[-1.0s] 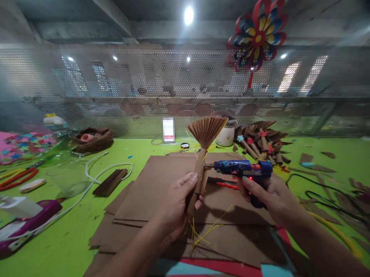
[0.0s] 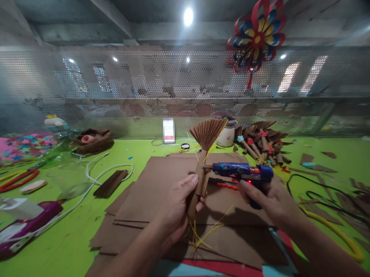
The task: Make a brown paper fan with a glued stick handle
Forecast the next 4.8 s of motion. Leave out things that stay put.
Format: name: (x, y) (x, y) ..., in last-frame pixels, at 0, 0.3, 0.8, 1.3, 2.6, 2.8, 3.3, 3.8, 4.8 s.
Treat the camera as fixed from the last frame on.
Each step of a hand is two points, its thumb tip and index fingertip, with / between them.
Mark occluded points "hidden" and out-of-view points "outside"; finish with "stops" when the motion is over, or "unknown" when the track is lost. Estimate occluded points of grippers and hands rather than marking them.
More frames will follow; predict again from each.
blue hot glue gun: (244, 173) (245, 172) (241, 178) (242, 178) (240, 183) (237, 189) (237, 189) (236, 192) (239, 186)
right hand: (242, 184)/(249, 198) (244, 182)/(249, 197) (241, 189)/(250, 204) (243, 188)/(252, 204) (240, 195)/(248, 206) (239, 204)/(241, 208) (240, 203)/(240, 207) (238, 204)/(236, 205) (240, 199)/(241, 205)

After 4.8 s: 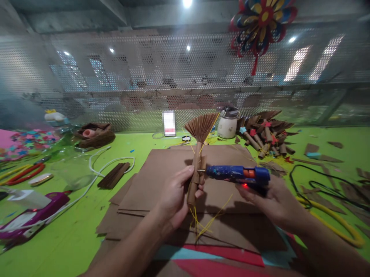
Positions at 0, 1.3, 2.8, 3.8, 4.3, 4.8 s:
brown pleated paper fan with handle and yellow string: (198, 149) (198, 150) (201, 151) (203, 153) (196, 150) (187, 150)
blue hot glue gun: (239, 176) (238, 182) (239, 184) (241, 169) (243, 156) (212, 153)
left hand: (196, 170)/(203, 170) (195, 170)/(202, 171) (196, 171)/(204, 171) (199, 172)/(207, 174) (193, 170)/(203, 168) (187, 166)/(194, 165)
right hand: (239, 189)/(241, 195) (240, 193)/(236, 192) (242, 196)/(239, 196) (242, 181)/(244, 187) (239, 161)/(236, 152) (218, 160)/(216, 154)

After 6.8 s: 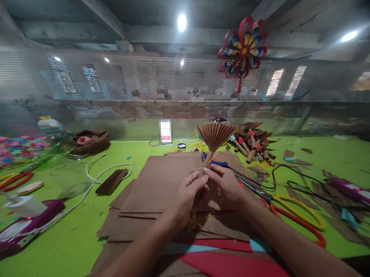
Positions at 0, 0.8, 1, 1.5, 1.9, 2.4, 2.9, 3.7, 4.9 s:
brown pleated paper fan with handle and yellow string: (209, 158) (212, 160) (212, 160) (212, 161) (212, 161) (214, 161) (213, 161) (191, 151) (192, 154)
left hand: (209, 178)/(209, 184) (209, 184)/(211, 187) (208, 186)/(213, 185) (212, 188)/(221, 181) (211, 189)/(218, 175) (210, 189)/(218, 175) (209, 189)/(217, 175) (187, 165)/(190, 159) (198, 174)/(195, 163)
right hand: (204, 171)/(203, 175) (209, 165)/(206, 172) (211, 164)/(207, 173) (212, 163)/(212, 173) (209, 168)/(205, 168) (215, 161)/(209, 171) (209, 164)/(205, 168) (209, 168)/(214, 184) (199, 188)/(194, 168)

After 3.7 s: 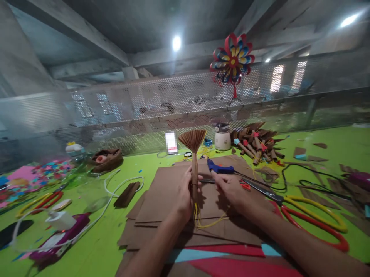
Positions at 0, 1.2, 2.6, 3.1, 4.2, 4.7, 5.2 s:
brown pleated paper fan with handle and yellow string: (194, 159) (196, 162) (181, 157) (182, 164) (186, 157) (213, 164) (192, 159)
left hand: (192, 172)/(195, 167) (203, 179)/(200, 170) (192, 171)/(189, 168) (190, 172)/(188, 172) (192, 171)/(194, 171) (216, 183)/(217, 186) (199, 173)/(200, 170)
right hand: (212, 174)/(220, 188) (204, 193)/(198, 174) (203, 192)/(196, 199) (205, 197)/(203, 199) (213, 179)/(212, 183) (221, 164)/(222, 167) (205, 186)/(200, 185)

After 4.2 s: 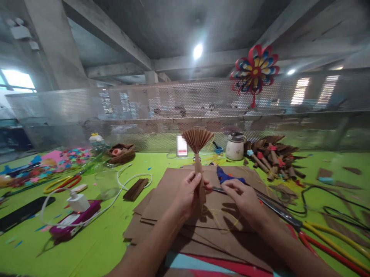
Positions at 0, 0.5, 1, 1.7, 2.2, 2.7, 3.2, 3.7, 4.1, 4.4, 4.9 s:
brown pleated paper fan with handle and yellow string: (198, 160) (225, 172) (204, 163) (196, 162) (195, 159) (178, 160) (199, 160) (208, 165) (206, 165) (202, 168) (202, 168)
left hand: (203, 175)/(204, 176) (226, 192)/(227, 195) (210, 178)/(211, 176) (203, 175)/(201, 176) (203, 173)/(202, 174) (186, 168)/(186, 169) (206, 175)/(205, 176) (214, 182)/(217, 184) (206, 177)/(215, 180) (213, 182)/(213, 181) (198, 174)/(213, 178)
right hand: (223, 187)/(222, 191) (234, 172)/(234, 176) (215, 192)/(210, 191) (206, 208)/(196, 225) (204, 215)/(191, 230) outside (219, 190)/(213, 190) (211, 202)/(205, 202) (217, 198)/(209, 201) (214, 201)/(212, 210) (213, 205)/(210, 211)

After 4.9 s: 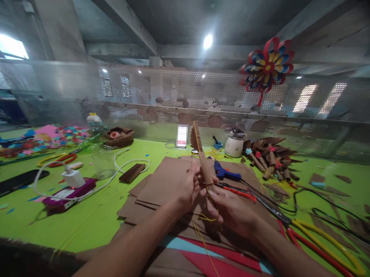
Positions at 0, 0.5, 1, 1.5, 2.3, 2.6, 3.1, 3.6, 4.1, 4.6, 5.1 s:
brown pleated paper fan with handle and yellow string: (202, 158) (203, 157) (205, 157) (202, 156) (198, 156) (189, 154) (185, 155) (205, 156) (203, 159) (203, 161) (211, 159)
left hand: (198, 162)/(211, 169) (207, 168)/(214, 167) (205, 166)/(215, 170) (208, 168)/(208, 167) (205, 165)/(204, 167) (195, 160)/(195, 163) (188, 160)/(191, 160) (209, 169)/(209, 173) (210, 169)/(210, 169) (210, 170)/(210, 169) (201, 166)/(205, 171)
right hand: (210, 194)/(206, 199) (214, 191)/(203, 192) (212, 190)/(204, 198) (206, 202)/(200, 206) (202, 214)/(196, 214) (212, 246)/(199, 267) (239, 227)/(245, 253) (206, 192)/(199, 191) (206, 194)/(200, 201) (206, 195)/(201, 202) (212, 186)/(219, 194)

